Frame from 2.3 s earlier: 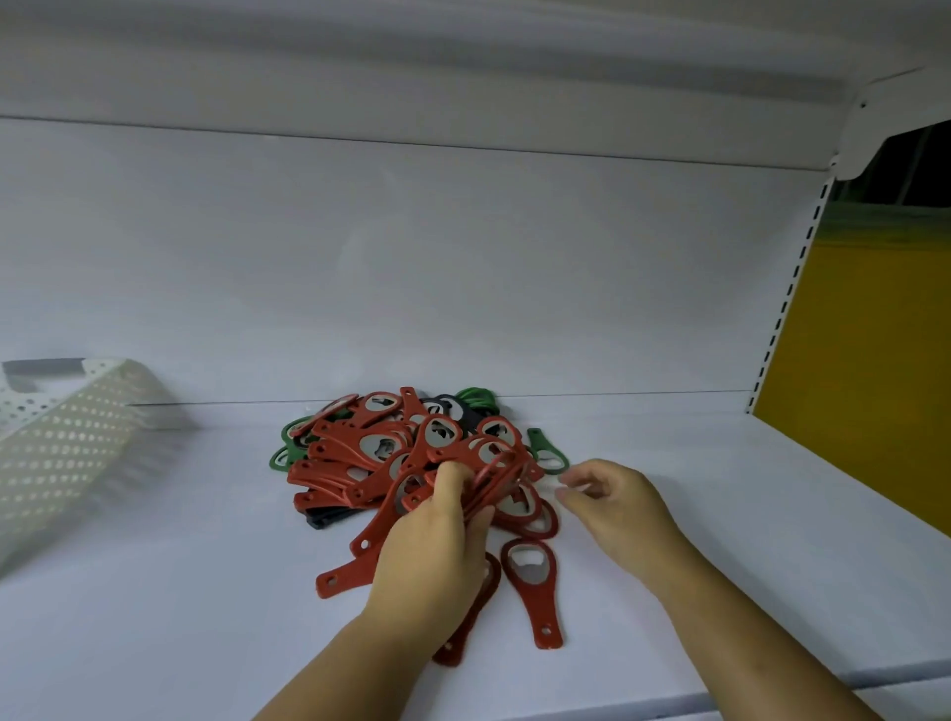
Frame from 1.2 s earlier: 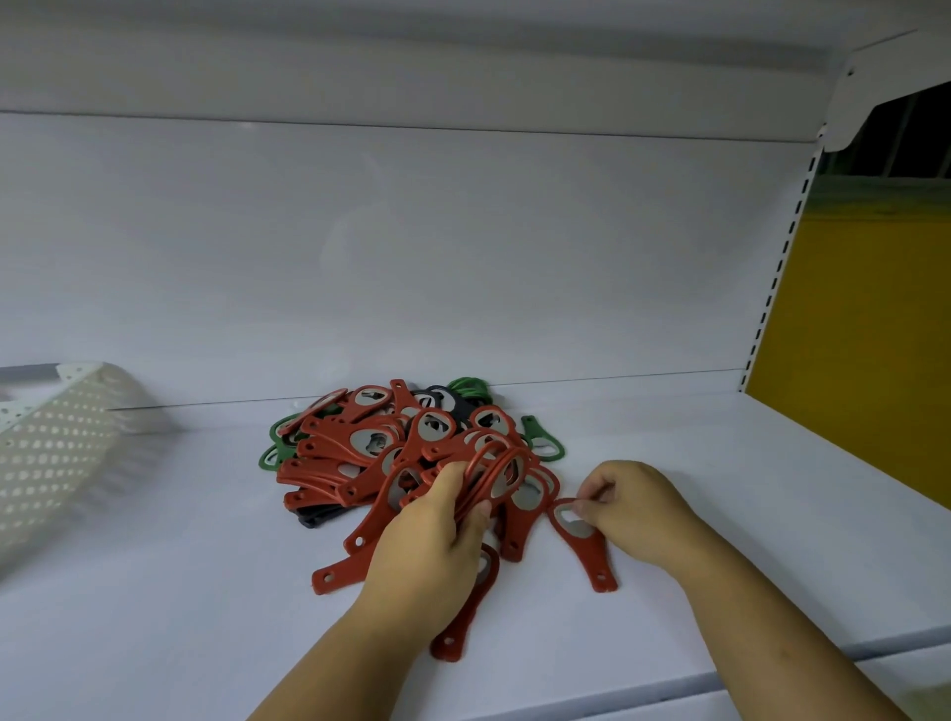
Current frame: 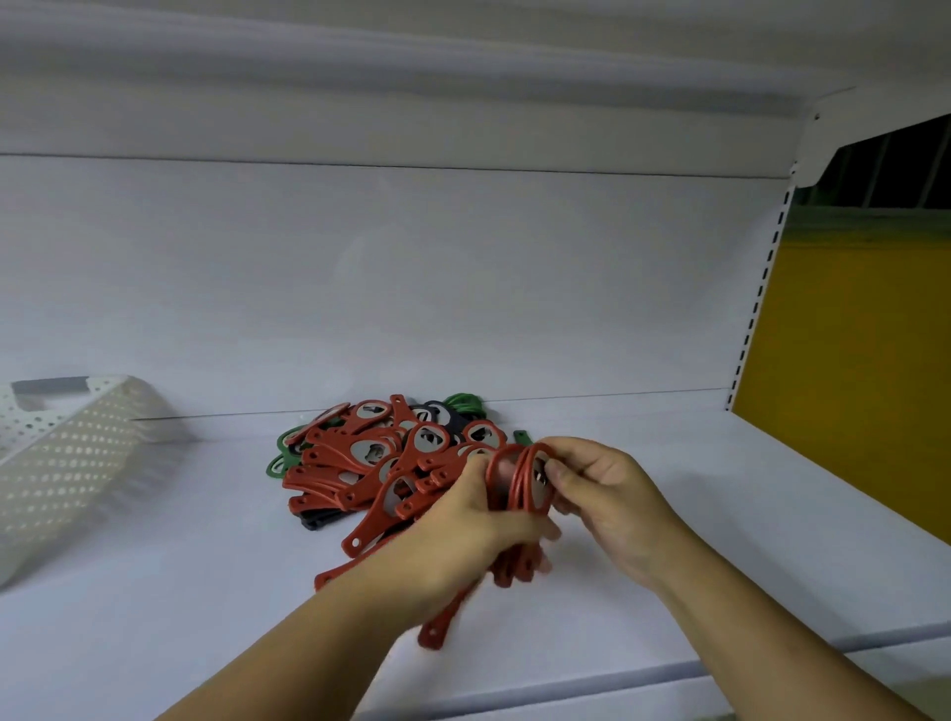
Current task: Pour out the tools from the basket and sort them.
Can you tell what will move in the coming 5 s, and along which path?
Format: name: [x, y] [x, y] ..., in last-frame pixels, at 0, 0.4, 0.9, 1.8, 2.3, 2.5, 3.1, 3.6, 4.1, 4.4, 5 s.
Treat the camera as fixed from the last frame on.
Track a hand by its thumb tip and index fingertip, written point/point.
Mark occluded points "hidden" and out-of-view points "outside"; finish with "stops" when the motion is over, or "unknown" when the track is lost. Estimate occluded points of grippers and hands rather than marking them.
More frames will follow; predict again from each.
stack of red bottle openers: [517, 501] [538, 502] [612, 543] [653, 510] [759, 426] [740, 415] [736, 418] stops
stack of red bottle openers: hidden hidden hidden hidden hidden hidden hidden [516, 505] [532, 494] [549, 452] [459, 473]
left hand: [559, 533]/[540, 479] [580, 493]/[582, 487] [657, 586]/[626, 445] [690, 518]/[665, 433] [725, 553]/[706, 519] [713, 575]/[695, 565] [702, 543]/[687, 509] [508, 511]/[514, 529] [501, 515]/[521, 515] [499, 486]/[502, 492] [492, 496]/[494, 477]
right hand: [532, 462]/[515, 453] [575, 560]/[582, 550] [616, 610]/[630, 612] [667, 573]/[703, 587] [762, 451]/[798, 439] [746, 438]/[773, 426] [647, 406]/[675, 421] [493, 507]/[526, 498] [530, 490]/[529, 481] [554, 446]/[555, 430] [522, 445]/[518, 435]

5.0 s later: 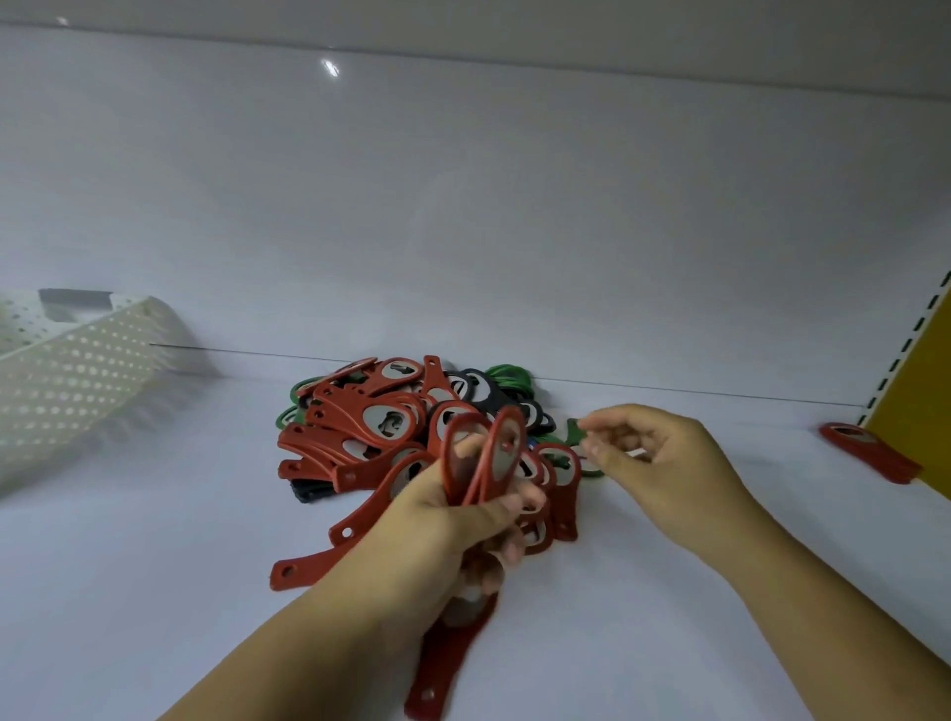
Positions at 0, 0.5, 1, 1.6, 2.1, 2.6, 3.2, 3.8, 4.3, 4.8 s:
stack of red bottle openers: [483, 468] [443, 459] [461, 470] [549, 515] [817, 590] [810, 615] [781, 619] [843, 581] outside [912, 500]
left hand: [523, 507]/[529, 482] [507, 470]/[468, 484] [519, 458]/[511, 500] [609, 514]/[624, 523] outside/[926, 603] outside [870, 703]/[893, 583] [839, 679]/[810, 489] [801, 687]/[833, 654] [722, 574]/[755, 535]
right hand: [574, 443]/[570, 430] [546, 467]/[576, 492] [603, 407]/[593, 417] [582, 585]/[600, 559] [780, 671]/outside [761, 693]/[766, 693] [748, 698]/outside [846, 671]/[894, 707] outside [765, 454]/[787, 470]

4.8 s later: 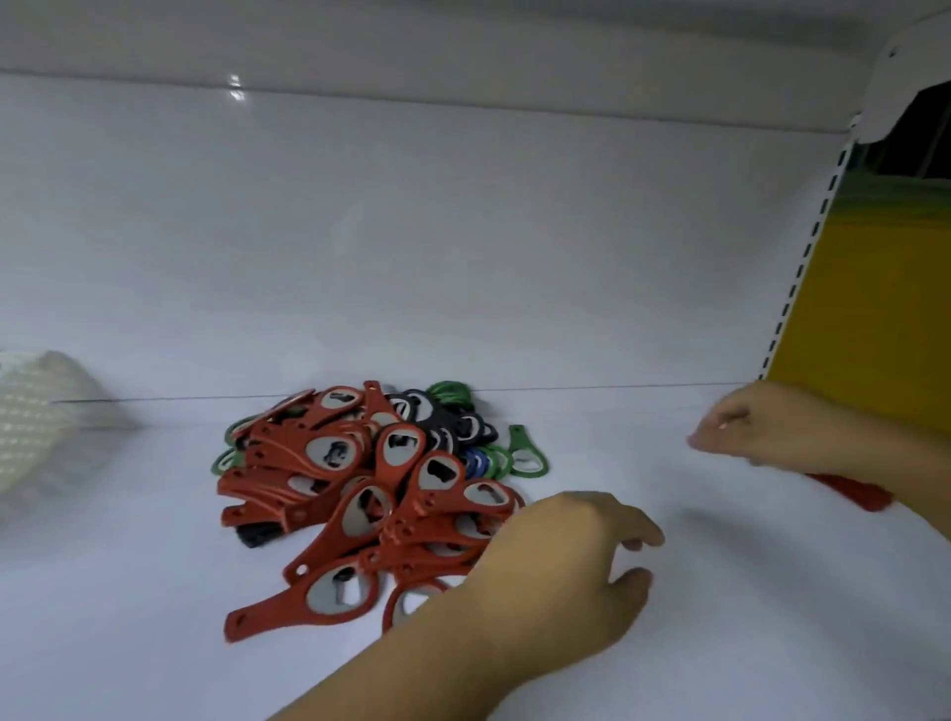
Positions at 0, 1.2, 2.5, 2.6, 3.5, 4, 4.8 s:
stack of red bottle openers: hidden [498, 467] [406, 463] [405, 468] [419, 475] [465, 506] [517, 508]
left hand: [648, 549]/[671, 511] [457, 538]/[444, 446] [441, 412]/[448, 403] [423, 398]/[441, 406] [407, 393]/[447, 404] [473, 414]/[506, 423] [592, 514]/[561, 466]
right hand: [675, 437]/[695, 449] [490, 483]/[485, 457] [475, 501]/[485, 497] [462, 533]/[478, 514] [498, 459]/[502, 468] [483, 442]/[480, 453] [513, 619]/[522, 604]

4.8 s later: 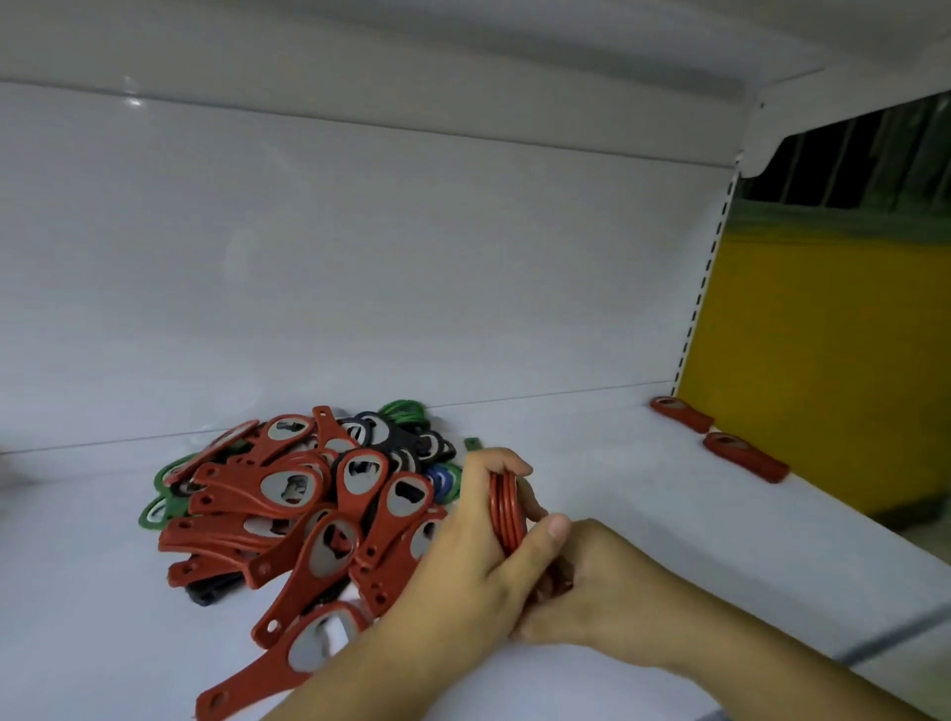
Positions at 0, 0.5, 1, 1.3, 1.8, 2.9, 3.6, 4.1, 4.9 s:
stack of red bottle openers: [510, 520] [641, 611] [667, 591] [859, 529] [865, 523] hidden [852, 523] stops
stack of red bottle openers: hidden hidden hidden hidden hidden [419, 554] [469, 503] [467, 514] [492, 513]
left hand: [574, 516]/[540, 475] [644, 636]/[663, 513] [646, 652]/[605, 472] [657, 685]/[640, 542] [596, 617]/[637, 559] [402, 649]/[375, 568] [383, 681]/[378, 586] [399, 692]/[396, 589] [485, 447]/[527, 513]
right hand: [506, 628]/[512, 613] [585, 671]/[614, 661] [637, 653]/[718, 679] [851, 577]/[915, 557] [847, 549]/[904, 550] [428, 561]/[438, 536] [482, 491]/[479, 479] [485, 495]/[471, 470] [494, 480]/[499, 450]

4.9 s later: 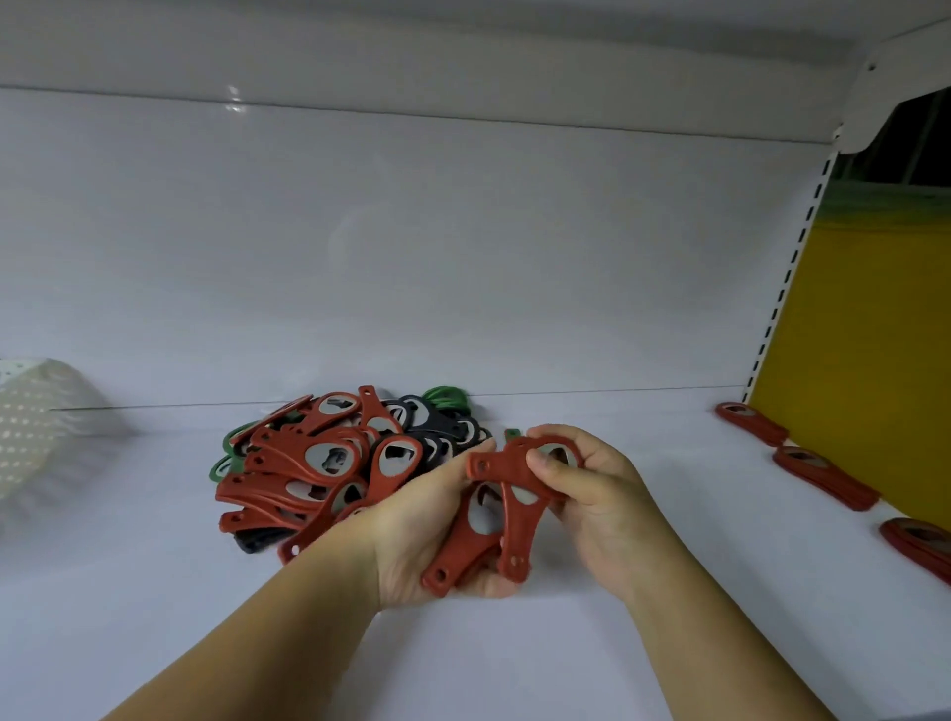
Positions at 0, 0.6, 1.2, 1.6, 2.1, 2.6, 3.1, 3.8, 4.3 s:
stack of red bottle openers: [508, 502] [465, 564] [444, 489] [478, 493] [554, 538] [552, 546] [698, 447] [698, 423] [700, 423]
left hand: [508, 436]/[547, 507] [514, 509]/[534, 529] [485, 460]/[472, 420] [537, 511]/[516, 460] [579, 583]/[594, 470] [580, 590]/[587, 501] [580, 589]/[567, 481] [584, 567]/[601, 559] [408, 498]/[409, 496]
right hand: [511, 469]/[519, 440] [478, 518]/[473, 466] [455, 556]/[446, 549] [469, 571]/[479, 560] [525, 605]/[568, 612] [538, 614]/[587, 623] [691, 481]/[731, 458] [686, 439]/[732, 428] [428, 486]/[508, 503]

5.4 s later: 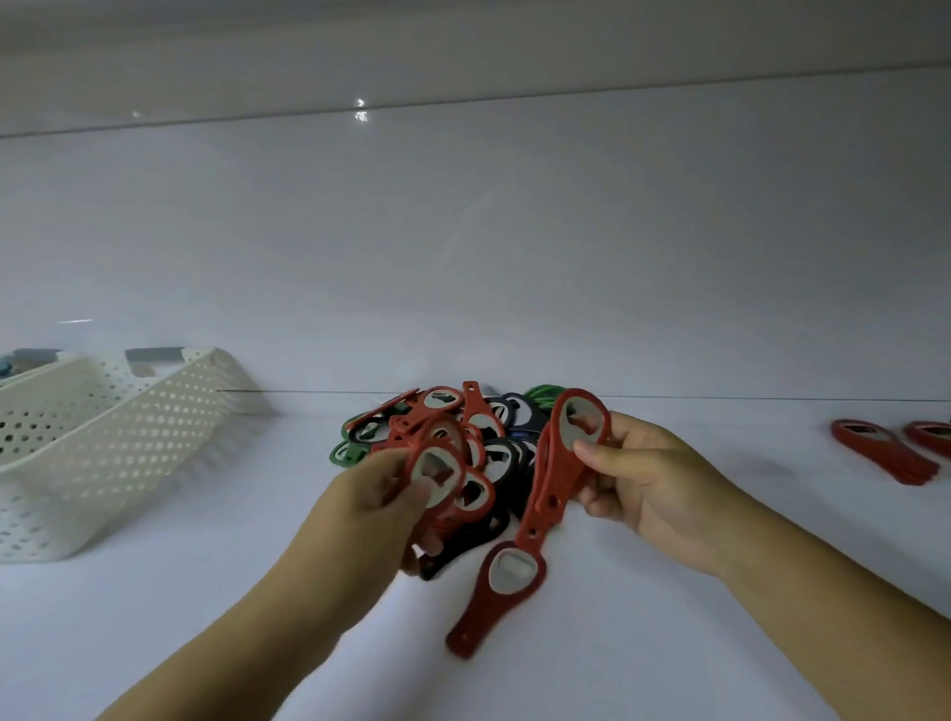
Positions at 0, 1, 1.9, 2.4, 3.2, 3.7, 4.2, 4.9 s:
stack of red bottle openers: [562, 458] [592, 478] [810, 636] [813, 650] [777, 603] outside hidden hidden
left hand: [431, 472]/[454, 469] [638, 485]/[640, 465] outside/[900, 574] outside/[940, 583] [839, 641]/[814, 511] [804, 682]/[832, 687] [694, 535]/[720, 531] [387, 508]/[386, 479]
right hand: [563, 452]/[549, 440] [657, 423]/[657, 409] [715, 697]/[709, 670] [733, 692]/[750, 720] [778, 678]/outside outside [745, 480]/[831, 508] [414, 497]/[455, 466]

